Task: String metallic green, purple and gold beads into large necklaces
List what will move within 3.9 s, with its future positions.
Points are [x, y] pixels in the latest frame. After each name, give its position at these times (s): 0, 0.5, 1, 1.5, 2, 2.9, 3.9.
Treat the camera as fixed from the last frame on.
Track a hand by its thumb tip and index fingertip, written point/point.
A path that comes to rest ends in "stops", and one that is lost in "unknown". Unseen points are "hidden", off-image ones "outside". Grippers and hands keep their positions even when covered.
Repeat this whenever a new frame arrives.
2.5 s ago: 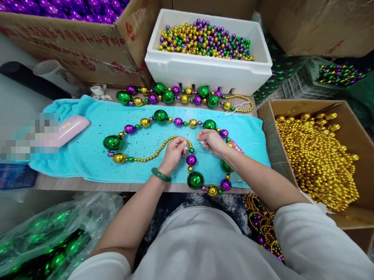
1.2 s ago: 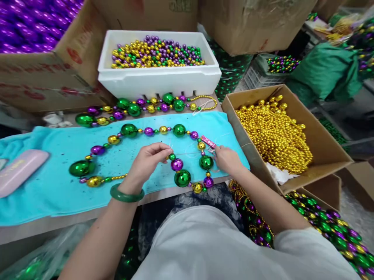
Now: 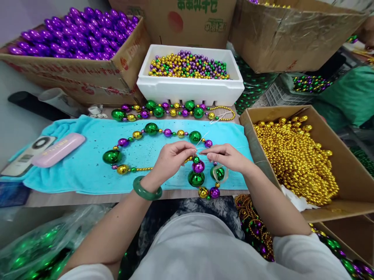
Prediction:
green, purple and gold bead necklace: [172, 156] [172, 156] [171, 156] [171, 156] [175, 161] [173, 158] [165, 151]
scissors with wrapped handles: [214, 161] [211, 160] [210, 159] [212, 157] [263, 190] [237, 162] [237, 162]
pink lighter: [221, 151] [221, 151] [221, 151] [221, 151] [221, 151] [218, 150] [197, 151]
left hand: [196, 150]/[197, 152] [197, 151]/[198, 154] [197, 152]/[197, 156] [197, 154]/[198, 157] [191, 167]/[204, 160] [179, 157]/[184, 154] [170, 149]/[170, 147]
right hand: [205, 156]/[200, 156] [201, 159]/[196, 157] [199, 159]/[197, 158] [204, 158]/[197, 148] [240, 184]/[236, 179] [220, 152]/[220, 150] [197, 144]/[189, 150]

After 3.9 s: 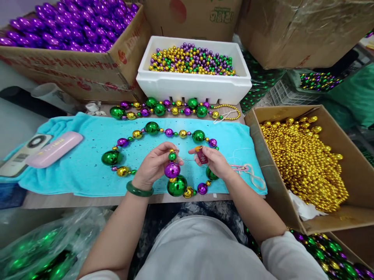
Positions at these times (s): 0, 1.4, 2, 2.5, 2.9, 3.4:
green, purple and gold bead necklace: [167, 156] [173, 159] stops
pink lighter: [201, 155] [197, 163] [196, 164] [199, 163] stops
left hand: [172, 153]/[172, 150] [185, 164]/[184, 161] [186, 165]/[185, 162] [190, 166]/[188, 163] stops
right hand: [202, 148]/[192, 153] [195, 157]/[199, 169] [193, 159]/[197, 170] [196, 159]/[198, 168] stops

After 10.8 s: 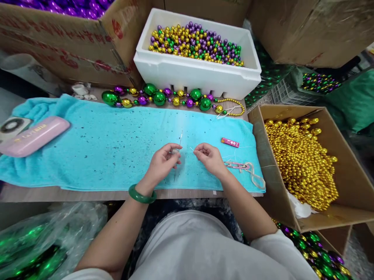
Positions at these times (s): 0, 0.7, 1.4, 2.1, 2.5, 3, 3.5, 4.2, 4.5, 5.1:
long beading needle: [179, 148] [194, 154] [199, 154] [197, 158] [194, 146] [198, 139] [199, 139] hidden hidden hidden
thin white thread: [193, 151] [201, 149] [200, 150] [199, 150] [236, 132] [248, 143] [210, 143] [229, 143] [246, 147] [246, 147]
left hand: [182, 154]/[182, 148] [195, 160]/[196, 154] [197, 163]/[199, 157] [193, 163]/[201, 156] [182, 155]/[188, 148] [183, 144]/[188, 140] [189, 141]/[191, 143] [208, 146]/[205, 147] [249, 134]/[242, 132] [264, 128]/[263, 125]
right hand: [195, 151]/[195, 153] [202, 146]/[203, 141] [204, 149]/[209, 141] [202, 146]/[202, 147] [274, 121]/[271, 127] [304, 134]/[301, 135] [206, 143]/[202, 143] [278, 153]/[273, 153] [331, 155]/[323, 154] [265, 123]/[265, 122]

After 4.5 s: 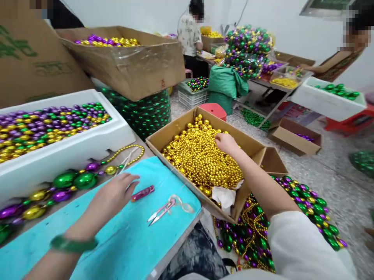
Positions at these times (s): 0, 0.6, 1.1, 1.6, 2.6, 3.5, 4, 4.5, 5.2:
pair of gold beads: hidden hidden [175, 140] [171, 136] [12, 268] [3, 274] stops
handful of gold beads: hidden hidden hidden [193, 126] [22, 259] [36, 255] stops
left hand: [139, 184]/[140, 180] [172, 148]/[173, 144] [174, 147]/[176, 143] [174, 139]/[171, 135] [27, 277]/[9, 263] unknown
right hand: [216, 139]/[214, 139] [173, 141]/[175, 139] [177, 140]/[176, 135] [192, 126]/[191, 121] [41, 250]/[18, 248] unknown

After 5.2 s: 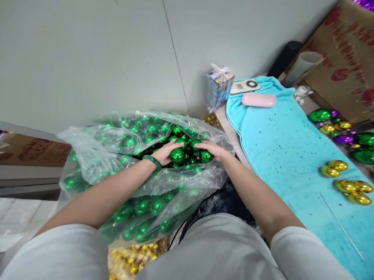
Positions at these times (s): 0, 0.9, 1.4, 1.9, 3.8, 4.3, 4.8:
handful of large green beads: [190, 153] [307, 153] [321, 160] [314, 153] stops
large green bead: hidden hidden [187, 161] [201, 149] [306, 137] stops
handful of purple beads: hidden hidden hidden hidden outside outside [344, 192]
a few purple beads: hidden hidden hidden hidden outside outside [335, 189]
left hand: [187, 144]/[187, 140] [331, 149]/[316, 133] [188, 169]/[188, 162] [203, 154]/[204, 144] outside outside [329, 194]/[350, 204]

